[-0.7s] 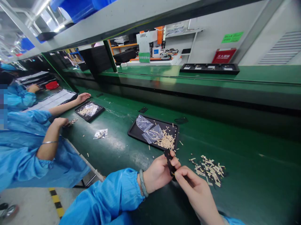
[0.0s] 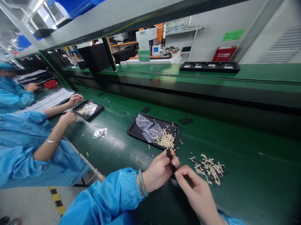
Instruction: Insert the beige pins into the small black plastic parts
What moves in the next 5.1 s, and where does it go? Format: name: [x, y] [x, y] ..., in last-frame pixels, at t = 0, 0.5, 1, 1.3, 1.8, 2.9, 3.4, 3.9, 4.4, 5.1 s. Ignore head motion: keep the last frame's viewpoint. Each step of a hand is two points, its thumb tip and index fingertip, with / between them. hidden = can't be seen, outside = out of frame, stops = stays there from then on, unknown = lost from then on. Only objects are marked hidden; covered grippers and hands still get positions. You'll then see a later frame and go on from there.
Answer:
small black plastic plate: [171, 161] [173, 162] [174, 164] [179, 165] [180, 164] [179, 164] [177, 162] [181, 167] [180, 170] [179, 174]
small beige pin: [174, 174] [178, 174] [179, 175] [182, 177] [180, 173] [180, 172] [180, 170] hidden hidden hidden
left hand: [176, 159]/[173, 155] [172, 153]/[172, 158] [170, 155]/[171, 156] [177, 161]/[173, 155] [173, 160]/[169, 155] [173, 160]/[166, 154] [171, 159]/[166, 154] [176, 158]/[177, 154] [179, 166]/[180, 169] [178, 171]/[178, 174]
right hand: [176, 173]/[178, 181] [180, 173]/[180, 181] [181, 173]/[182, 180] [184, 172]/[184, 180] [184, 170]/[184, 179] [187, 175]/[185, 179] [183, 186]/[176, 182] [190, 175]/[181, 170] [185, 169]/[184, 170] [182, 177]/[191, 187]

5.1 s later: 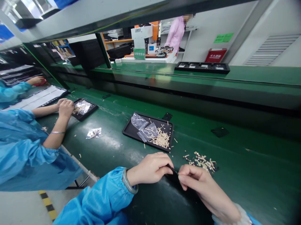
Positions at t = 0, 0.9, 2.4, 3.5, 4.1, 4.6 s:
small black plastic plate: [174, 174] [174, 176] [165, 110] stops
small beige pin: hidden hidden hidden [198, 157] [186, 156] [175, 156]
left hand: [173, 170]/[173, 173] [171, 171]/[172, 174] [187, 156]/[184, 156] [187, 161]/[190, 158] [181, 166]/[177, 172] [171, 152]/[173, 152]
right hand: [177, 175]/[185, 185] [175, 180]/[182, 186] [162, 197]/[163, 201] [201, 160]/[196, 160] [178, 168]/[174, 173] [175, 159]/[177, 165]

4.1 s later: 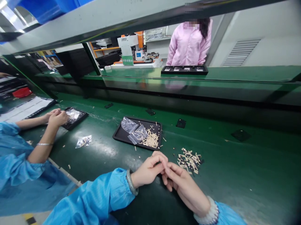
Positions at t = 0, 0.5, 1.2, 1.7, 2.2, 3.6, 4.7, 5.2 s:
small beige pin: [173, 154] [163, 155] [148, 145] [151, 142] [154, 136] [154, 142] [149, 143] [150, 145]
left hand: [167, 163]/[164, 170] [158, 152]/[160, 152] [145, 145]/[149, 146] [144, 142]/[146, 146] [145, 138]/[146, 143] [147, 144]/[148, 147] stops
right hand: [165, 166]/[162, 171] [162, 157]/[165, 164] [151, 147]/[147, 145] [152, 142]/[152, 144] [156, 139]/[154, 137] [154, 141]/[154, 142] [149, 143]/[149, 146] [150, 144]/[152, 148]

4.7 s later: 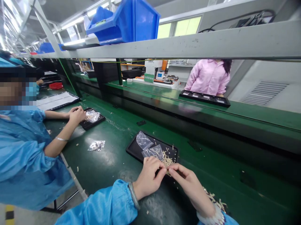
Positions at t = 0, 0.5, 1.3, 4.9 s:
right hand: [168, 168]/[167, 171] [169, 170]/[170, 176] [159, 208]/[162, 221] unknown

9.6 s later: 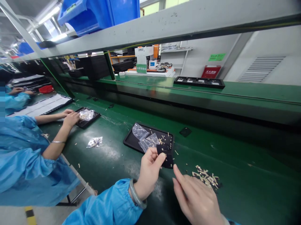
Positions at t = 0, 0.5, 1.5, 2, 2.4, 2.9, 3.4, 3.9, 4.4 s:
small black plastic plate: [166, 160] [169, 160] [176, 169] [173, 168] [174, 168] [174, 171] stops
left hand: [165, 153]/[163, 155] [169, 157]/[168, 158] [174, 163]/[174, 169] [171, 163]/[175, 167] [171, 163]/[175, 167] [173, 166]/[175, 171] stops
right hand: [177, 182]/[170, 167] [180, 174]/[172, 160] [182, 167]/[183, 173] [179, 170]/[180, 174] [179, 171]/[180, 175] [178, 177]/[183, 181] [178, 180]/[183, 184] [178, 178]/[183, 183] [178, 176]/[183, 181]

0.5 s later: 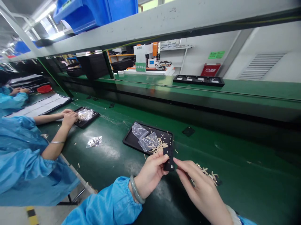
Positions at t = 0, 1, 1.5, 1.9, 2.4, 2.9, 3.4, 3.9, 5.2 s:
small black plastic plate: [169, 159] [176, 168] [173, 167] [173, 167] [174, 170] [174, 171] [174, 171] [174, 171] [185, 126]
left hand: [169, 155]/[168, 157] [174, 162]/[174, 168] [170, 162]/[174, 165] [171, 162]/[174, 166] [173, 165]/[175, 170] [172, 166]/[174, 170] [172, 166]/[174, 170] [172, 166]/[174, 170] [175, 171]/[179, 158]
right hand: [180, 173]/[172, 159] [182, 165]/[183, 171] [179, 169]/[180, 173] [179, 169]/[180, 174] [177, 176]/[183, 180] [178, 178]/[183, 182] [178, 176]/[183, 181] [177, 175]/[182, 180] [198, 134]/[195, 126]

